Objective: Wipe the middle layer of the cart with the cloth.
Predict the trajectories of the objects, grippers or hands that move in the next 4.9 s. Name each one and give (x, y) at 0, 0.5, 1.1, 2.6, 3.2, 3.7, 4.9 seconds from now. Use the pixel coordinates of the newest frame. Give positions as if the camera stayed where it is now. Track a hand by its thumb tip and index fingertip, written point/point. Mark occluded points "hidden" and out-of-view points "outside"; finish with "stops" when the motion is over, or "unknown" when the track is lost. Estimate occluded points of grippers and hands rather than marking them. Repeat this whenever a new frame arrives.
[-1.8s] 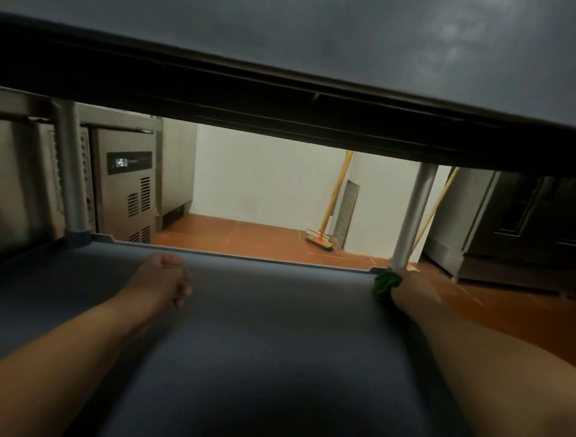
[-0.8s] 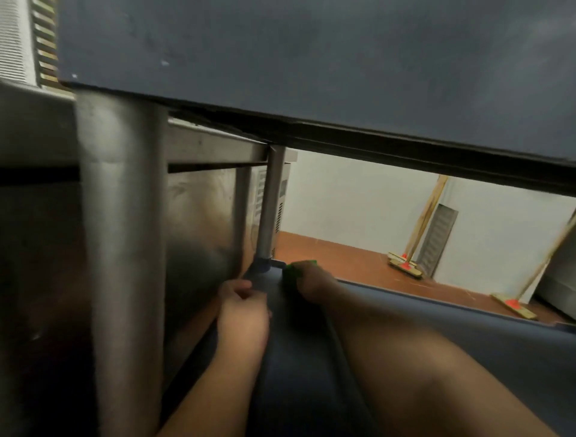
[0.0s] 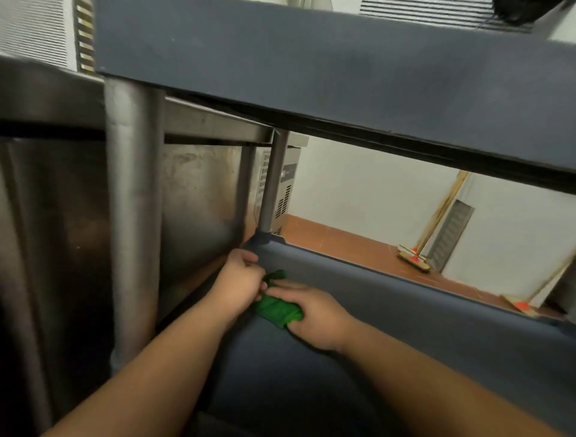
green cloth: (277, 306) (264, 250) (216, 292) outside outside outside outside
left hand: (259, 271)/(257, 258) (203, 363)/(207, 335) (180, 348)/(180, 324) outside outside outside outside
right hand: (281, 316)/(264, 288) (269, 260)/(271, 236) (219, 304)/(207, 283) outside outside outside outside

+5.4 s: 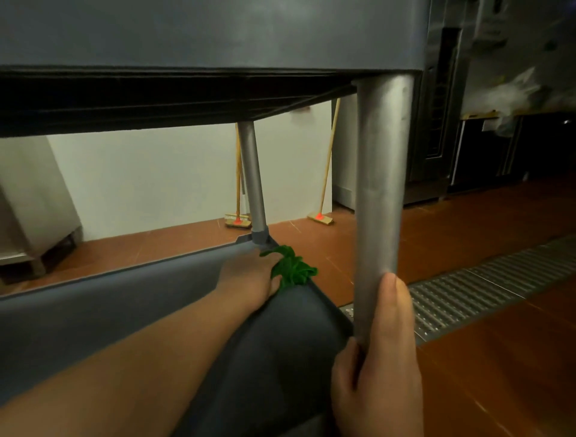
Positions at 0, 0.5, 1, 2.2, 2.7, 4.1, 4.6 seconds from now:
green cloth: (290, 268) (292, 264) (243, 412) outside (192, 317) (213, 286) outside
left hand: (281, 275)/(281, 253) (285, 277)/(291, 261) (221, 430)/(255, 389) outside outside outside outside
right hand: (339, 349)/(386, 265) (346, 340)/(388, 264) (359, 344)/(402, 276) outside (164, 308)/(201, 276) (209, 285)/(210, 263) outside

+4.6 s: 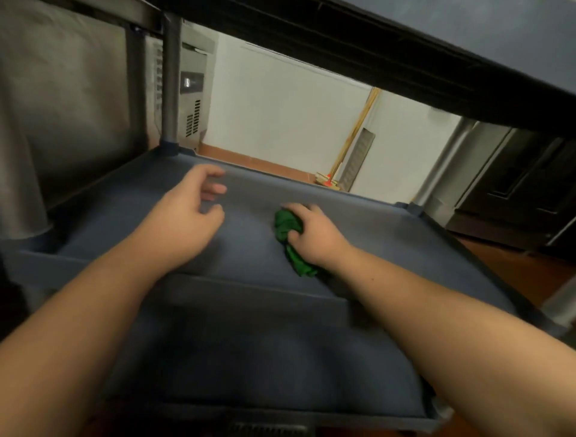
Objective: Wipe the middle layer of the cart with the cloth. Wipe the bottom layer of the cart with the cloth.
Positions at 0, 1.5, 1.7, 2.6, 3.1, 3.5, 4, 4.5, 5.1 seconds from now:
green cloth: (292, 239) (343, 377) (354, 374) (389, 349) (384, 355) (352, 350) (254, 337) (127, 321) (260, 339)
left hand: (219, 207)/(227, 173) (213, 421)/(207, 406) (211, 420)/(206, 398) (223, 374)/(211, 369) (227, 375)/(212, 371) (196, 375)/(201, 360) (126, 388)/(150, 358) (76, 400)/(91, 366) (173, 377)/(184, 354)
right hand: (291, 234)/(284, 208) (344, 367)/(348, 345) (356, 365)/(359, 343) (390, 348)/(403, 326) (377, 371)/(387, 342) (345, 366)/(358, 343) (242, 353)/(260, 326) (116, 345)/(118, 315) (265, 355)/(260, 325)

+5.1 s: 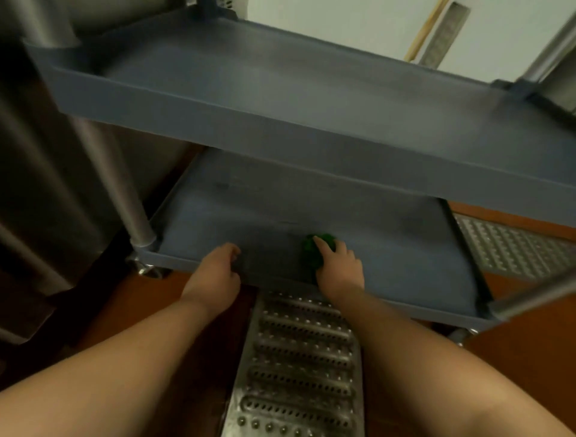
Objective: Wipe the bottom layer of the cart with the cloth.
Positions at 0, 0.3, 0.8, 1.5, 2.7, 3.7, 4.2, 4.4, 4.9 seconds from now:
green cloth: (318, 249) (435, 279) (474, 287) (386, 270) (203, 227) (252, 222) (344, 244) (350, 247) (348, 258)
left hand: (231, 274)/(240, 254) (311, 279)/(319, 257) (300, 277)/(309, 257) (211, 279)/(227, 258) (147, 270)/(156, 249) (214, 253)/(221, 246) (339, 234)/(345, 238) (353, 246)/(347, 238) (346, 255)/(342, 238)
right hand: (323, 265)/(319, 235) (445, 294)/(446, 264) (457, 305)/(479, 276) (381, 286)/(390, 262) (189, 244)/(210, 216) (270, 235)/(259, 209) (378, 226)/(343, 233) (371, 236)/(357, 237) (362, 243)/(347, 243)

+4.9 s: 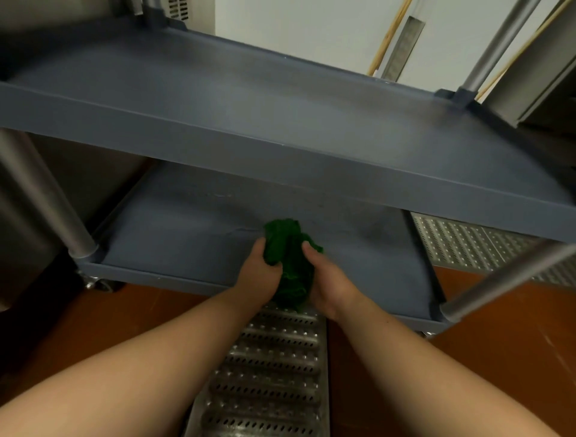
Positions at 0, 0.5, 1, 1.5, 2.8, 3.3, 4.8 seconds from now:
green cloth: (290, 259) (341, 259) (405, 255) (408, 253) (187, 212) (258, 226) (360, 227)
left hand: (286, 257)/(283, 240) (292, 255)/(298, 248) (248, 249)/(254, 236) (175, 247)/(180, 237) (120, 253)/(123, 236) (181, 249)/(185, 234) (203, 251)/(210, 238)
right hand: (301, 244)/(291, 245) (334, 251)/(341, 249) (408, 261)/(417, 251) (410, 268)/(422, 252) (192, 228)/(198, 205) (274, 239)/(264, 214) (361, 238)/(370, 224)

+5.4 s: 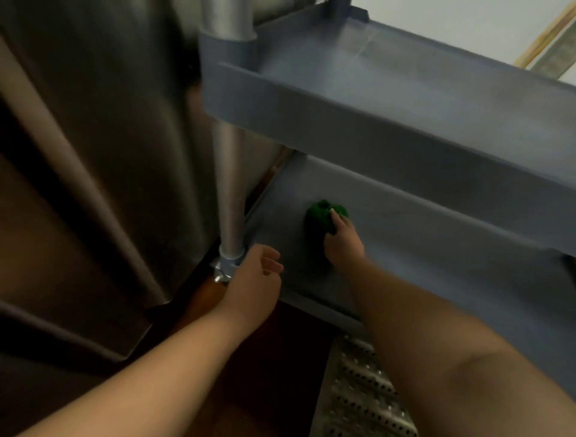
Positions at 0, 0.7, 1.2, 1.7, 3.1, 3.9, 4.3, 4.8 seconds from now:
green cloth: (324, 217) (427, 288) outside (338, 259) hidden hidden hidden hidden
left hand: (272, 275)/(279, 259) (327, 281)/(332, 265) (391, 301)/(398, 285) (264, 293)/(272, 277) unknown
right hand: (329, 234)/(333, 209) (441, 299)/(440, 271) outside (333, 282)/(340, 252) unknown

